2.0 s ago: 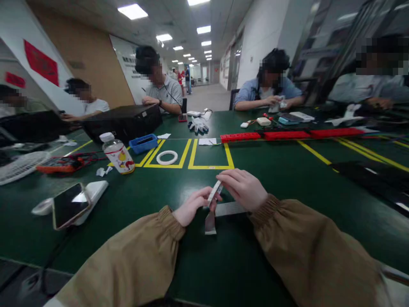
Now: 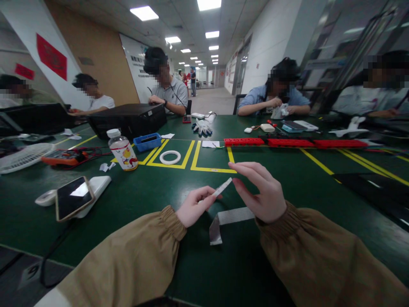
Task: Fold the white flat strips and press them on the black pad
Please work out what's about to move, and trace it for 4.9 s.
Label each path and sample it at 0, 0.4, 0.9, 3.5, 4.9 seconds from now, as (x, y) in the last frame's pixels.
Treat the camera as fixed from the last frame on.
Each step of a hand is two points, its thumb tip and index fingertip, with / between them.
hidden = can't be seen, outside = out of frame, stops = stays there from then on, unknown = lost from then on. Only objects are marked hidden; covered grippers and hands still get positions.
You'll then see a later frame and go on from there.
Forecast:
white flat ribbon cable: (238, 215) (238, 215) (238, 215) (246, 226) (236, 208)
white tape roll: (219, 191) (214, 196) (212, 198) (163, 181) (163, 181)
small white tape piece: hidden hidden hidden (244, 204) (237, 198)
left hand: (217, 194)/(221, 198) (215, 195)/(218, 200) (213, 192)/(215, 201) (253, 220)/(247, 214) (230, 210)/(238, 202)
right hand: (238, 180)/(229, 166) (219, 193)/(218, 193) (219, 195)/(216, 198) (245, 206)/(240, 196) (241, 206)/(237, 197)

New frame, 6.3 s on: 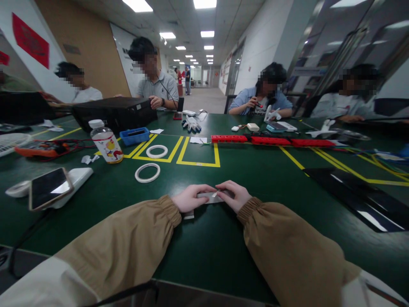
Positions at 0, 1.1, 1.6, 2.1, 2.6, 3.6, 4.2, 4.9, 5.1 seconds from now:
white flat ribbon cable: (216, 198) (215, 197) (214, 198) (213, 197) (214, 196) (220, 195) (225, 190) stops
small white tape piece: (215, 195) (222, 190) (218, 189) (217, 186) (216, 185) (217, 187) (207, 182) (203, 182) (202, 181)
left hand: (209, 199)/(217, 192) (211, 196)/(217, 192) (209, 197)/(215, 192) (210, 197)/(216, 193) (209, 195)/(214, 193) (209, 197)/(215, 195) (198, 187)/(202, 187) (207, 189)/(200, 190) (207, 191)/(199, 192)
right hand: (219, 192)/(216, 187) (221, 192)/(221, 191) (221, 194)/(218, 189) (216, 201)/(217, 192) (216, 201)/(217, 191) (216, 201)/(215, 192) (238, 197)/(234, 195) (231, 193)/(232, 195) (229, 195)/(232, 197)

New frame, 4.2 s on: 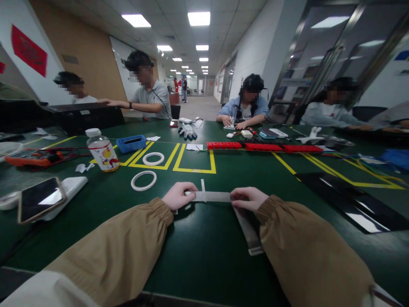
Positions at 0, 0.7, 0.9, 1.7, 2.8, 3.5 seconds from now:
black pad: (345, 197) (345, 197) (345, 197) (346, 196) (218, 185) (217, 186)
small white tape piece: (203, 189) (198, 188) (198, 188) (199, 188) (201, 189) (206, 181)
left hand: (194, 194)/(198, 194) (203, 196)/(196, 197) (203, 198)/(195, 199) (202, 199)/(194, 198) (196, 195)/(196, 200) (197, 184)/(197, 185)
right hand: (233, 204)/(230, 201) (226, 199)/(228, 201) (225, 202)/(228, 204) (318, 192)/(346, 197) (230, 201)/(220, 195) (226, 191)/(234, 199)

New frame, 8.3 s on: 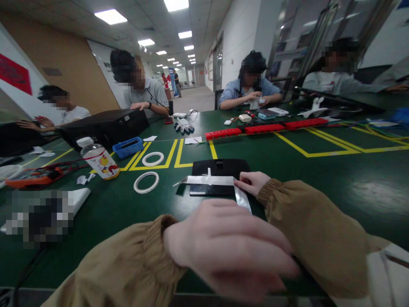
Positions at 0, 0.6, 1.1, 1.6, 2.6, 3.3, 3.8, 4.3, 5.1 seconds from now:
white flat ribbon cable: (226, 181) (226, 181) (225, 182) (231, 182) (325, 154) (339, 155) (354, 163) stops
black pad: (220, 177) (220, 177) (220, 177) (225, 176) (325, 151) (342, 154) (357, 161) stops
left hand: (261, 246)/(246, 234) (205, 194)/(209, 196) (214, 197)/(216, 179) (215, 196)/(220, 187) unknown
right hand: (235, 182)/(243, 186) (236, 182)/(243, 185) (226, 199)/(221, 171) (225, 199)/(222, 172) (314, 162)/(342, 156) (335, 158)/(357, 158) (258, 166)/(257, 157) (225, 192)/(219, 191) (228, 194)/(221, 190)

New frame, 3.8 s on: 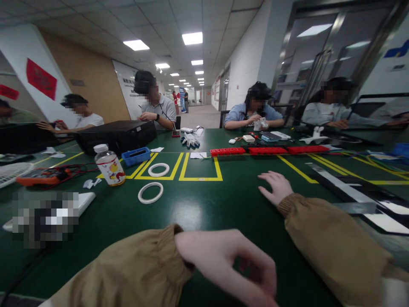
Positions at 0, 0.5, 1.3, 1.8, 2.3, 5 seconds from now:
white flat ribbon cable: (348, 189) (348, 189) (348, 189) (348, 189) (348, 189) (264, 173)
right hand: (261, 186)/(259, 178) (228, 211)/(222, 209) (231, 212)/(223, 208) (231, 212)/(223, 207) (237, 206)/(230, 201) (275, 171)/(274, 176)

